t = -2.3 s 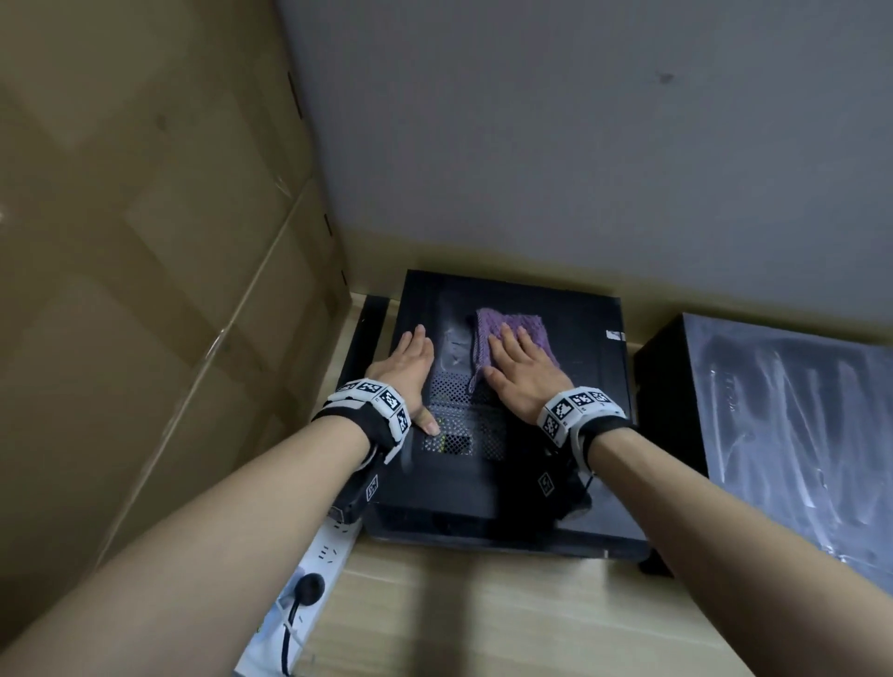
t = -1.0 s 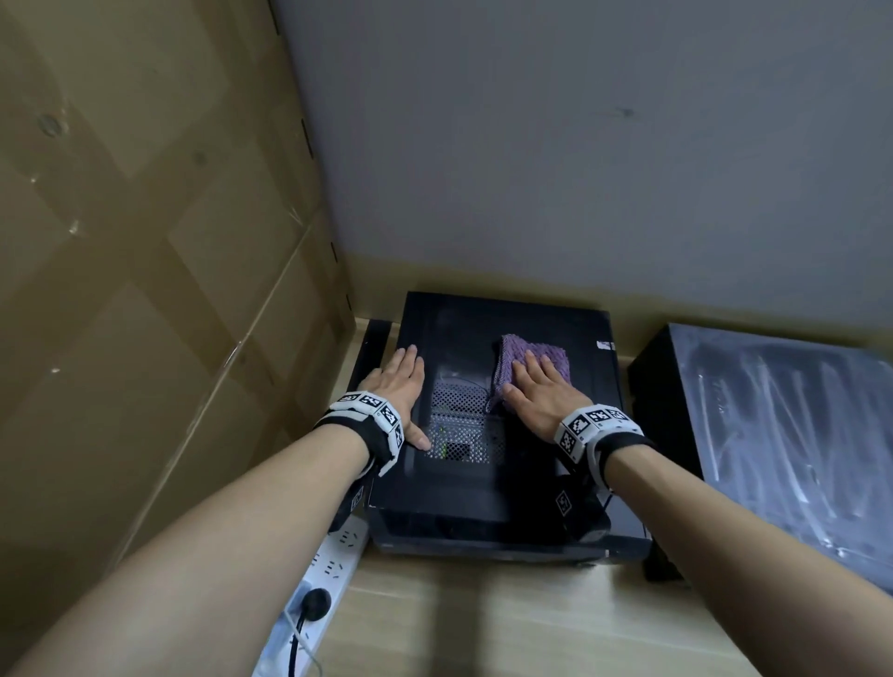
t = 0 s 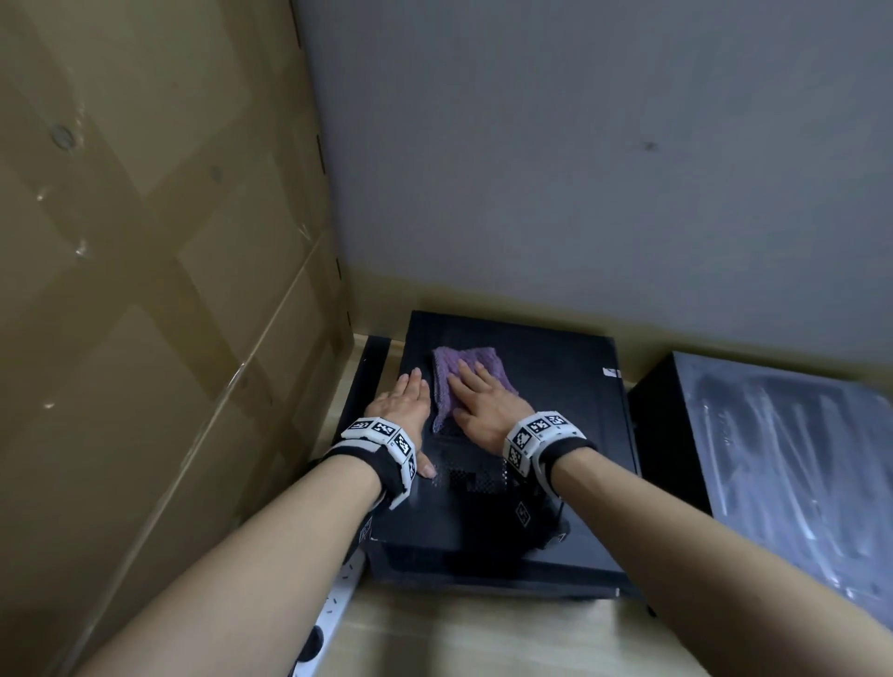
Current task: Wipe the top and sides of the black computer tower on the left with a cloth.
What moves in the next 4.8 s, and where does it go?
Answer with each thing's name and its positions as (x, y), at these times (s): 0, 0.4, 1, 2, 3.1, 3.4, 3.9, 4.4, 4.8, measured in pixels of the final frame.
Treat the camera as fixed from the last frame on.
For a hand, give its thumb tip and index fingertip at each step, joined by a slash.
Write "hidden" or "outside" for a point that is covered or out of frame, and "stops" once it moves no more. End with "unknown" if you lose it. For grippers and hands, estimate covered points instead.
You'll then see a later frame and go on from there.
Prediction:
purple cloth: (466, 370) (502, 447) (482, 366) (449, 479) (432, 448) (449, 375) (423, 468) (551, 571) (607, 574)
left hand: (430, 474)/(421, 374) (429, 474)/(418, 375) (423, 472)/(416, 377) (389, 491)/(387, 453) (398, 493)/(386, 449) (397, 495)/(388, 447) (375, 467)/(379, 475) (409, 590)/(435, 506) (391, 585)/(437, 505)
right hand: (453, 405)/(450, 368) (490, 487)/(486, 444) (468, 397)/(469, 367) (453, 526)/(436, 481) (427, 484)/(423, 441) (438, 404)/(441, 375) (419, 521)/(409, 464) (558, 584)/(551, 574) (609, 577)/(611, 580)

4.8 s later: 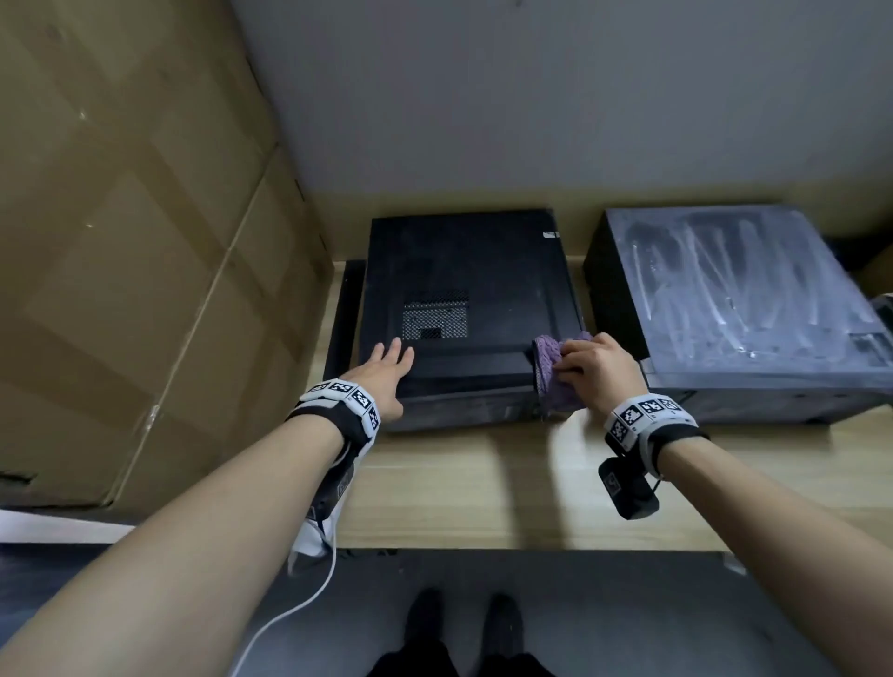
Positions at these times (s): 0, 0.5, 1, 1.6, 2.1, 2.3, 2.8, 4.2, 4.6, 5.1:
purple cloth: (554, 374) (394, 402) (563, 391) (483, 415) (501, 404) (495, 428) (515, 412) (471, 423) (478, 416) (469, 437)
left hand: (380, 404)/(410, 348) (380, 388)/(408, 347) (430, 373)/(450, 349) (476, 374)/(491, 337) (480, 373)/(494, 336) (477, 375)/(490, 340) (479, 374)/(490, 340) (468, 380)/(490, 338) stops
right hand: (557, 376)/(557, 377) (400, 398)/(400, 396) (565, 391)/(565, 387) (496, 414)/(499, 414) (515, 395)/(519, 404) (509, 417)/(517, 429) (524, 407)/(529, 409) (484, 413)/(486, 415) (495, 404)/(490, 406) (481, 429)/(477, 429)

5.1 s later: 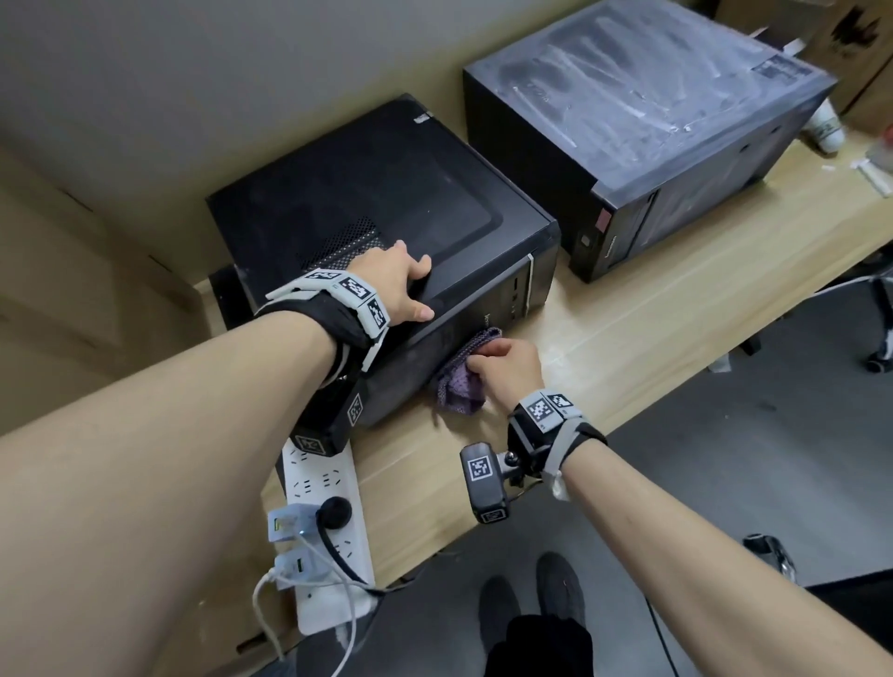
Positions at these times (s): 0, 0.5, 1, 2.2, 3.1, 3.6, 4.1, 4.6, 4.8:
purple cloth: (462, 375) (441, 390) (446, 391) (422, 405) (423, 411) (389, 414) (368, 412) (384, 418) (333, 403)
left hand: (431, 309)/(427, 255) (428, 310)/(423, 256) (430, 310)/(422, 260) (376, 358)/(375, 273) (379, 355)/(378, 273) (369, 357)/(376, 275) (334, 356)/(373, 275) stops
right hand: (468, 360)/(466, 361) (446, 377)/(453, 376) (454, 378)/(460, 367) (428, 386)/(433, 383) (433, 396)/(432, 394) (402, 396)/(404, 395) (382, 390)/(385, 388) (394, 395)/(400, 399) (347, 372)/(351, 372)

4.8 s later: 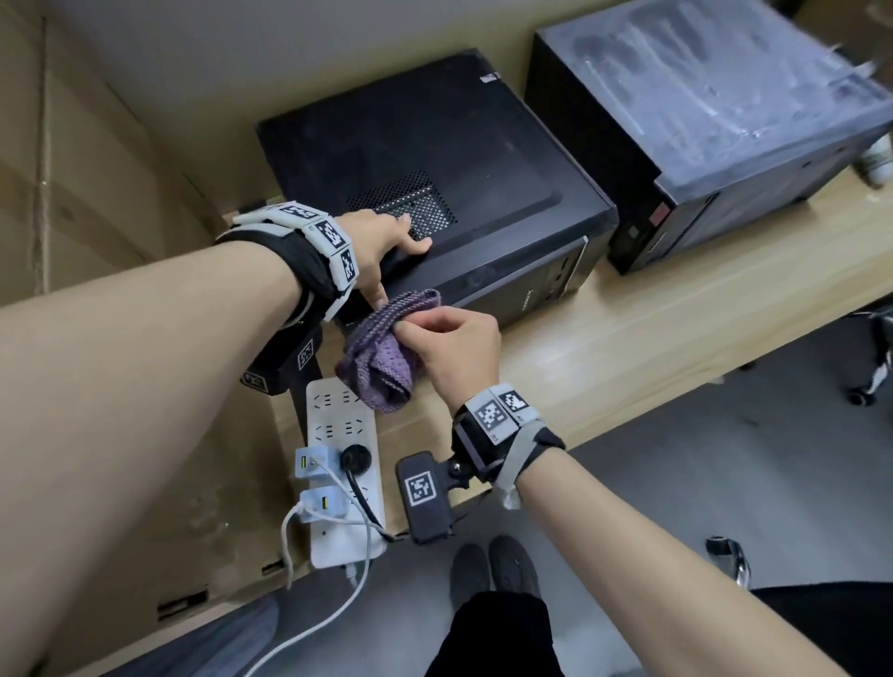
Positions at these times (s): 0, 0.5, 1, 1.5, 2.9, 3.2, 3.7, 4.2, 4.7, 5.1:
purple cloth: (381, 353) (385, 363) (393, 405) (433, 363) (480, 346) (480, 265) (360, 311) (428, 273) (338, 285) (289, 209)
left hand: (381, 308)/(426, 237) (383, 310)/(428, 236) (382, 312)/(427, 239) (380, 309)/(426, 236) (384, 305)/(428, 233) (384, 305)/(402, 237) (306, 295)/(306, 282) (307, 319)/(320, 284) (306, 317)/(332, 283) (271, 253)/(260, 230)
right hand: (398, 325)/(402, 326) (406, 352)/(409, 350) (412, 382)/(415, 389) (449, 346)/(451, 352) (491, 343)/(493, 339) (492, 277)/(495, 250) (377, 330)/(375, 316) (447, 292)/(438, 276) (375, 308)/(332, 280) (310, 219)/(277, 205)

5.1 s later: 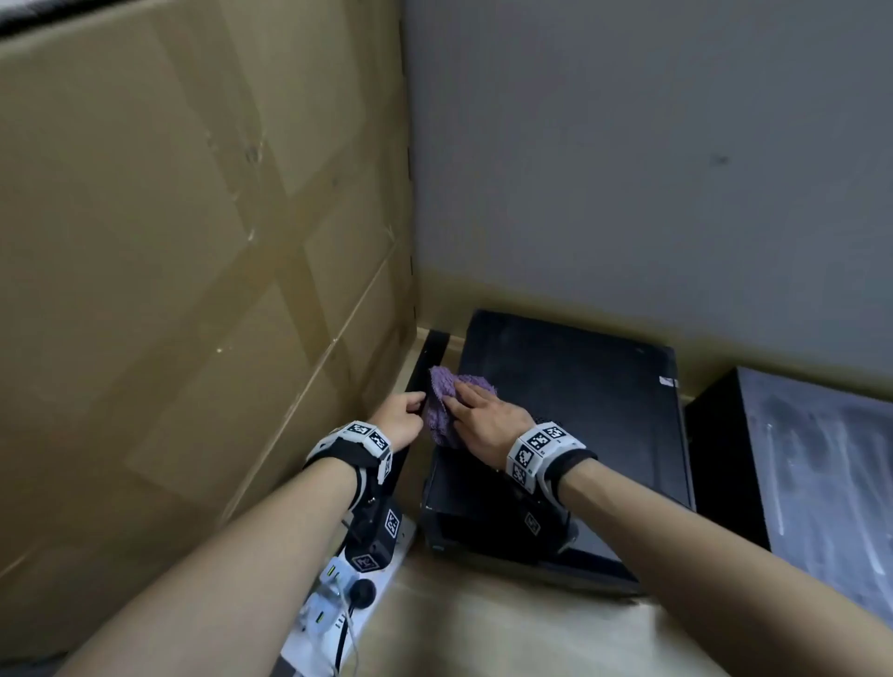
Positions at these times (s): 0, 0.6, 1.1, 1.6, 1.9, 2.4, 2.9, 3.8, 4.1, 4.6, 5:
purple cloth: (449, 398) (467, 345) (488, 465) (662, 529) (668, 495) (649, 376) (622, 342) (492, 318) (472, 316) (449, 422) (461, 504)
left hand: (416, 425)/(422, 396) (417, 416)/(429, 400) (444, 425)/(453, 390) (575, 488)/(575, 428) (579, 480)/(582, 407) (553, 430)/(556, 366) (553, 434)/(557, 369) (440, 368)/(440, 355) (431, 375)/(431, 360) (414, 409)/(419, 400) (441, 439)/(442, 411)
right hand: (456, 417)/(445, 387) (469, 370)/(463, 346) (499, 498)/(482, 459) (665, 551)/(653, 528) (656, 528)/(670, 483) (641, 395)/(659, 375) (603, 356)/(615, 342) (486, 334)/(488, 315) (468, 335)/(470, 312) (453, 444)/(440, 411) (470, 523)/(451, 487)

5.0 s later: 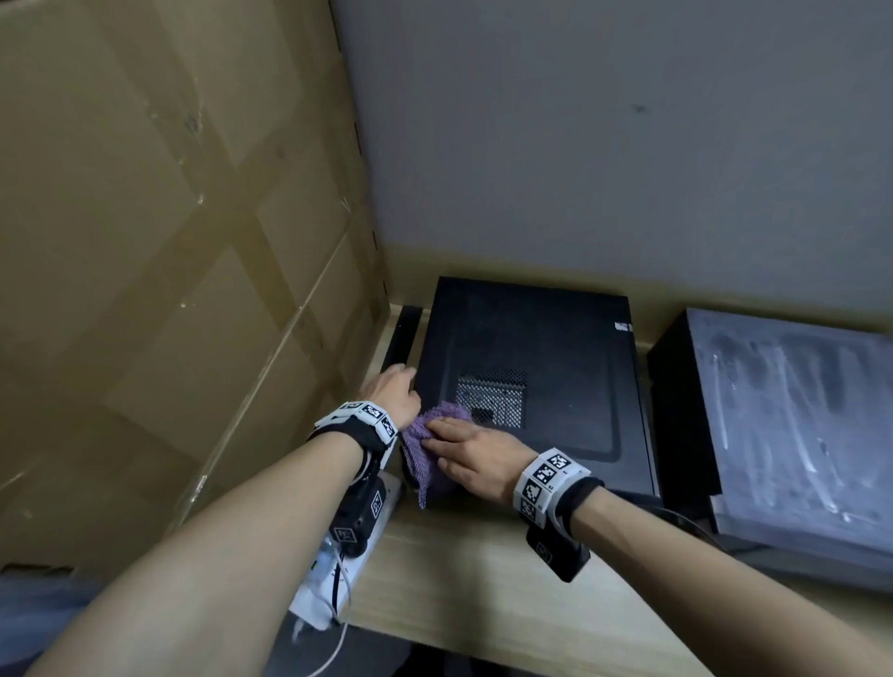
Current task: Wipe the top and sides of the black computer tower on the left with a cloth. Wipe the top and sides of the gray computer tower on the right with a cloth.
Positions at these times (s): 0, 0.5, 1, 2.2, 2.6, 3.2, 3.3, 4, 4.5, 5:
purple cloth: (433, 442) (565, 449) (610, 405) (491, 305) (577, 334) (561, 416) (610, 427) (851, 490) outside (863, 528)
left hand: (411, 389)/(412, 366) (502, 412)/(510, 379) (519, 414)/(530, 386) (422, 372)/(430, 342) (423, 375)/(431, 343) (491, 373)/(507, 357) (524, 383)/(541, 365) (720, 468)/(710, 475) (729, 486)/(730, 503) (709, 485)/(713, 502)
right hand: (441, 457)/(424, 430) (574, 467)/(558, 438) (611, 421)/(606, 393) (492, 313)/(492, 298) (567, 351)/(570, 337) (568, 434)/(557, 417) (629, 445)/(613, 425) (887, 518)/(860, 488) outside (834, 559)/(833, 509)

